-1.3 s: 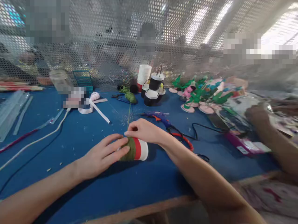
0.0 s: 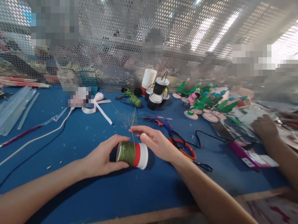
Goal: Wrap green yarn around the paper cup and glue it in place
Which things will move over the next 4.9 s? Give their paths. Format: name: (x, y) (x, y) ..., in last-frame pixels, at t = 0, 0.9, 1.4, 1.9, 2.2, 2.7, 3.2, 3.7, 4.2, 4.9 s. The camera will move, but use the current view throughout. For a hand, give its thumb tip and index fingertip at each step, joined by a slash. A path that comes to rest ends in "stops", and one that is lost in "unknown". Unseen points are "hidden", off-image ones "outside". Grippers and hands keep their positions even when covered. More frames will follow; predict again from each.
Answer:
red and white paper cup wrapped in green yarn: (133, 155) (131, 153) (128, 149) (126, 145) (126, 144) (125, 142) (125, 143) (127, 146) stops
blue hot glue gun: (160, 122) (161, 121) (165, 113) (159, 134) (159, 137) (160, 143) (159, 142) (158, 137) stops
left hand: (127, 162)/(130, 140) (124, 162)/(129, 143) (122, 158)/(126, 140) (120, 150)/(125, 135) (120, 150)/(125, 135) (120, 150)/(124, 134) (121, 151)/(124, 134) (120, 151)/(125, 138) stops
right hand: (139, 133)/(131, 128) (163, 126)/(165, 127) (163, 124)/(165, 122) (152, 143)/(154, 145) (152, 147)/(153, 146) (156, 151)/(154, 149) (158, 147)/(154, 148) (153, 145)/(153, 142) (156, 145)/(155, 145) (159, 148)/(154, 146)

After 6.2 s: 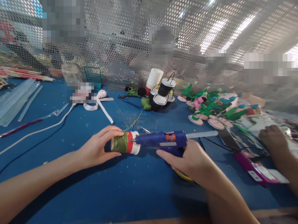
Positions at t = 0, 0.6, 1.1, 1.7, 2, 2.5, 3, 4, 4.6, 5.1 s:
red and white paper cup wrapped in green yarn: (125, 142) (125, 143) (127, 147) (130, 151) (132, 154) (132, 151) (131, 148) (131, 150) (128, 148) (128, 148)
blue hot glue gun: (165, 140) (165, 124) (167, 126) stops
left hand: (119, 151)/(124, 135) (119, 149)/(124, 138) (119, 152)/(127, 142) (124, 162)/(127, 140) (124, 165)/(129, 144) (122, 156)/(131, 148) (126, 165)/(126, 133) (123, 159)/(127, 140) (121, 153)/(126, 140) (120, 153)/(128, 143)
right hand: (156, 150)/(159, 152) (165, 123)/(168, 132) (131, 127)/(133, 139) (135, 123)/(137, 126) (132, 127)/(134, 130) (130, 132)/(132, 135) (133, 129)/(134, 133) (130, 132)/(130, 135) stops

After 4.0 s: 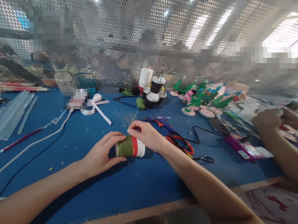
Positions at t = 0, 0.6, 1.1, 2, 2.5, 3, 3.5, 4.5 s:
ball of green yarn: (140, 103) (140, 103) (140, 103) (140, 103) (135, 99) (128, 94) (131, 94) (131, 96)
left hand: (125, 156)/(126, 138) (122, 151)/(125, 138) (121, 151)/(127, 140) (121, 153)/(131, 150) (120, 153)/(130, 148) (119, 152)/(130, 148) (119, 151)/(129, 145) (118, 149)/(128, 144)
right hand: (128, 130)/(129, 133) (127, 130)/(127, 133) (128, 130)/(127, 133) (122, 124)/(121, 128) unknown

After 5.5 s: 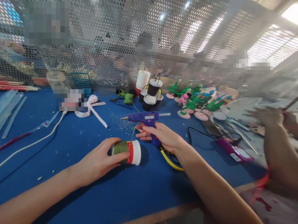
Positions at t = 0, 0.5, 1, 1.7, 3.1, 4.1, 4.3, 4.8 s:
red and white paper cup wrapped in green yarn: (127, 152) (128, 156) (127, 155) (122, 149) (123, 148) (125, 150) (125, 150) (123, 146)
blue hot glue gun: (145, 119) (119, 105) (154, 121) (152, 139) (154, 141) (153, 138) (154, 141) (155, 146)
left hand: (117, 158)/(128, 155) (118, 162)/(130, 157) (118, 163)/(127, 155) (115, 157)/(119, 143) (116, 154)/(122, 144) (113, 152)/(122, 148) (112, 151)/(122, 148) (115, 152)/(122, 142)
right hand: (141, 127)/(138, 126) (118, 114)/(120, 113) (149, 132)/(148, 134) (146, 149)/(154, 157) (150, 152)/(153, 157) (147, 148)/(165, 164) (149, 151)/(156, 159) (151, 156)/(159, 165)

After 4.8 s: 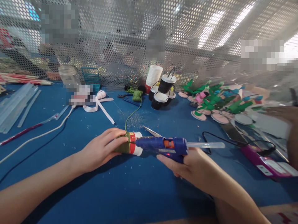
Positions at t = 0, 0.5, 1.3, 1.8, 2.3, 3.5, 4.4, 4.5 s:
red and white paper cup wrapped in green yarn: (129, 143) (129, 142) (132, 147) (130, 145) (132, 148) (139, 159) stops
blue hot glue gun: (165, 146) (165, 149) (161, 137) (165, 110) (156, 115) (167, 121) stops
left hand: (121, 149)/(128, 139) (121, 151)/(127, 138) (121, 150)/(131, 145) (118, 148)/(128, 143) (119, 151)/(131, 149) (126, 163)/(135, 156) (120, 161)/(135, 164) (121, 161)/(136, 164)
right hand: (159, 157)/(168, 167) (160, 161)/(170, 171) (155, 146)/(167, 158) (162, 118)/(165, 122) (147, 117)/(148, 126) (135, 125)/(136, 132) (132, 133)/(134, 140) (131, 135)/(135, 142)

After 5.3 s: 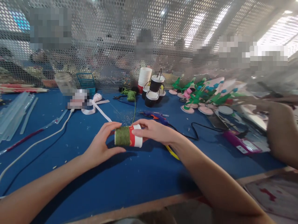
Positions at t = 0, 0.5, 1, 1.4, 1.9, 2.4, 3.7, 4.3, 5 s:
red and white paper cup wrapped in green yarn: (129, 136) (129, 141) (132, 149) (134, 152) (131, 146) (129, 141) (127, 137) stops
blue hot glue gun: (157, 116) (157, 116) (157, 116) (157, 116) (155, 116) (159, 101) (156, 128) (158, 133) (157, 137)
left hand: (125, 147)/(122, 126) (126, 153)/(125, 132) (128, 159)/(131, 138) (128, 162)/(132, 139) (123, 154)/(127, 136) (121, 150)/(126, 132) (121, 144)/(126, 130) (121, 144)/(125, 129) (122, 144)/(124, 128)
right hand: (131, 132)/(130, 129) (132, 146)/(130, 132) (140, 130)/(128, 131) (133, 126)/(121, 133) (153, 119)/(162, 121) (159, 110)/(161, 111) (150, 137)/(160, 143) (153, 140)/(155, 145) (154, 142)/(152, 142)

